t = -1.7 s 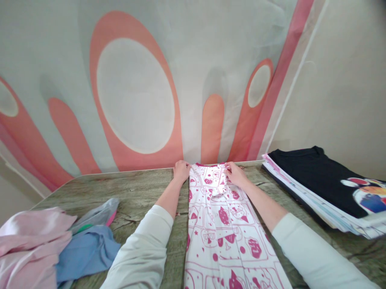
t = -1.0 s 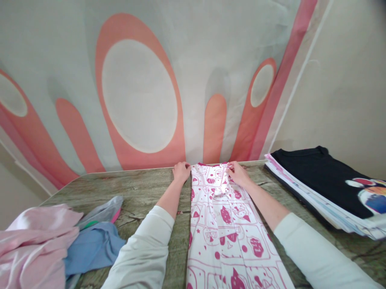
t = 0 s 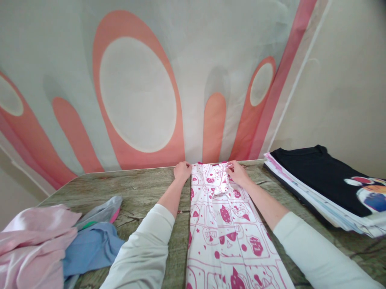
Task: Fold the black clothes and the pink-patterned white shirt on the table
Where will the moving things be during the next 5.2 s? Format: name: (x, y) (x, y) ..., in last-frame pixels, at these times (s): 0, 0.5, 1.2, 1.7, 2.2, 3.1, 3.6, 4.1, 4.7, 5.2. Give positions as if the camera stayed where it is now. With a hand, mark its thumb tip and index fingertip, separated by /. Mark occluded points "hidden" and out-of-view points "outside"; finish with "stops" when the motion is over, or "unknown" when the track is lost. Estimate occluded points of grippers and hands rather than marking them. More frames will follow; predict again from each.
pink-patterned white shirt: (221, 220) (221, 220) (221, 219) (222, 220) (222, 220) (221, 219) (220, 219) (221, 220) (223, 222) (224, 230)
left hand: (191, 166)/(191, 167) (189, 164)/(189, 163) (221, 194)/(222, 187) (219, 198)/(226, 191) (214, 190)/(216, 183) (194, 184)/(195, 176) (206, 177)/(207, 170) (193, 174)/(191, 166) (195, 208)/(199, 196) (194, 216)/(195, 198)
right hand: (228, 169)/(227, 165) (228, 169)/(227, 165) (227, 168)/(228, 164) (227, 172)/(225, 165) (228, 171)/(226, 164) (209, 186)/(206, 177) (207, 186)/(205, 176) (208, 188)/(207, 177) (214, 195)/(210, 196) (217, 232)/(212, 233)

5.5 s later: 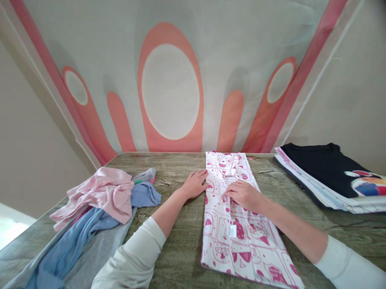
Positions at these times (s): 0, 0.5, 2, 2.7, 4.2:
pink-patterned white shirt: (232, 196) (231, 195) (232, 194) (220, 182) (219, 182)
left hand: (209, 184)/(211, 174) (221, 197)/(221, 183) (222, 198)/(220, 182) (209, 184)/(208, 174) (211, 192)/(211, 180)
right hand: (231, 196)/(225, 198) (230, 177)/(225, 177) (246, 186)/(244, 177) (228, 181)/(225, 176) (236, 238)/(228, 240)

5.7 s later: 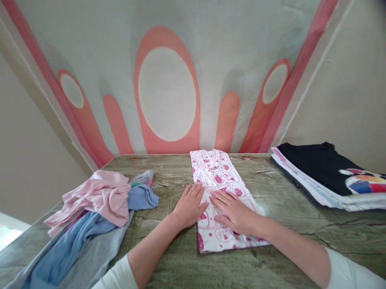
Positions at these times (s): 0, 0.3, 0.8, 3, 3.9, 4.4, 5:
left hand: (207, 203)/(206, 189) (207, 206)/(203, 190) (198, 196)/(200, 193) (192, 177)/(197, 175) (206, 201)/(202, 187) (207, 215)/(203, 195) (220, 252)/(220, 220)
right hand: (216, 219)/(210, 199) (217, 222)/(210, 202) (220, 203)/(216, 188) unknown

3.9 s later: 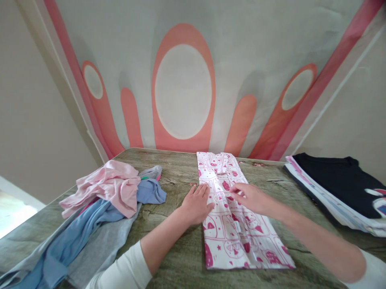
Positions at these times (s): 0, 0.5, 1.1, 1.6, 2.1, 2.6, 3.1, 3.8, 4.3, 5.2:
pink-patterned white shirt: (224, 191) (224, 193) (226, 193) (232, 200) (231, 201) (228, 201) (226, 201) (228, 201) (228, 201) (229, 205)
left hand: (215, 203)/(211, 188) (215, 218)/(211, 197) (229, 259)/(230, 225) (213, 248)/(220, 226) (229, 220)/(225, 198) (221, 190)/(219, 179) (224, 189)/(220, 178) (224, 189)/(221, 178) (225, 190)/(223, 178) (226, 196)/(226, 183)
right hand: (232, 196)/(229, 195) (223, 220)/(218, 199) (222, 199)/(215, 187) (217, 209)/(217, 192) (229, 208)/(218, 197) (243, 168)/(243, 172) (238, 163)/(238, 164) (233, 177)/(237, 182) (236, 179)/(239, 182) unknown

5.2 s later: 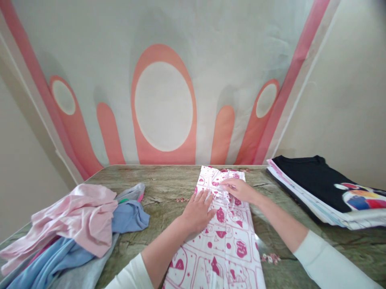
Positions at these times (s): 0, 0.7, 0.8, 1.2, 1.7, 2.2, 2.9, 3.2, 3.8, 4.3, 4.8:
pink-patterned white shirt: (219, 220) (225, 229) (224, 229) (223, 229) (222, 227) (221, 227) (220, 221) (220, 223) stops
left hand: (216, 210)/(215, 195) (205, 182)/(206, 173) (203, 174)/(204, 168) (205, 171)/(203, 172) (198, 167)/(198, 167) (199, 170)/(199, 171) (186, 171)/(188, 171) (185, 172)/(187, 170) (195, 178)/(195, 174) (200, 181)/(196, 172) (214, 191)/(208, 178)

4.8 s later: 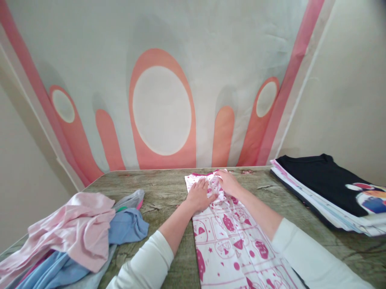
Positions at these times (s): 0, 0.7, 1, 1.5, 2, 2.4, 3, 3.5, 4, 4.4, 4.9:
pink-patterned white shirt: (226, 231) (230, 231) (230, 231) (229, 230) (226, 230) (222, 220) (223, 221) (224, 222) (222, 208) (224, 214) (223, 219)
left hand: (217, 195)/(210, 182) (231, 207)/(228, 192) (232, 210)/(230, 194) (232, 207)/(229, 194) (214, 194)/(212, 183) (211, 187)/(210, 178) (206, 188)/(204, 181) (221, 229)/(216, 208) (218, 215)/(215, 199) (217, 259)/(222, 233) outside/(216, 275)
right hand: (219, 179)/(215, 176) (223, 185)/(221, 178) (224, 182)/(222, 175) (221, 176)/(223, 169) (234, 176)/(236, 171) (238, 200)/(234, 187) (242, 236)/(234, 209) (242, 246)/(232, 218) (233, 226)/(227, 204) (236, 239)/(228, 212) outside/(257, 284)

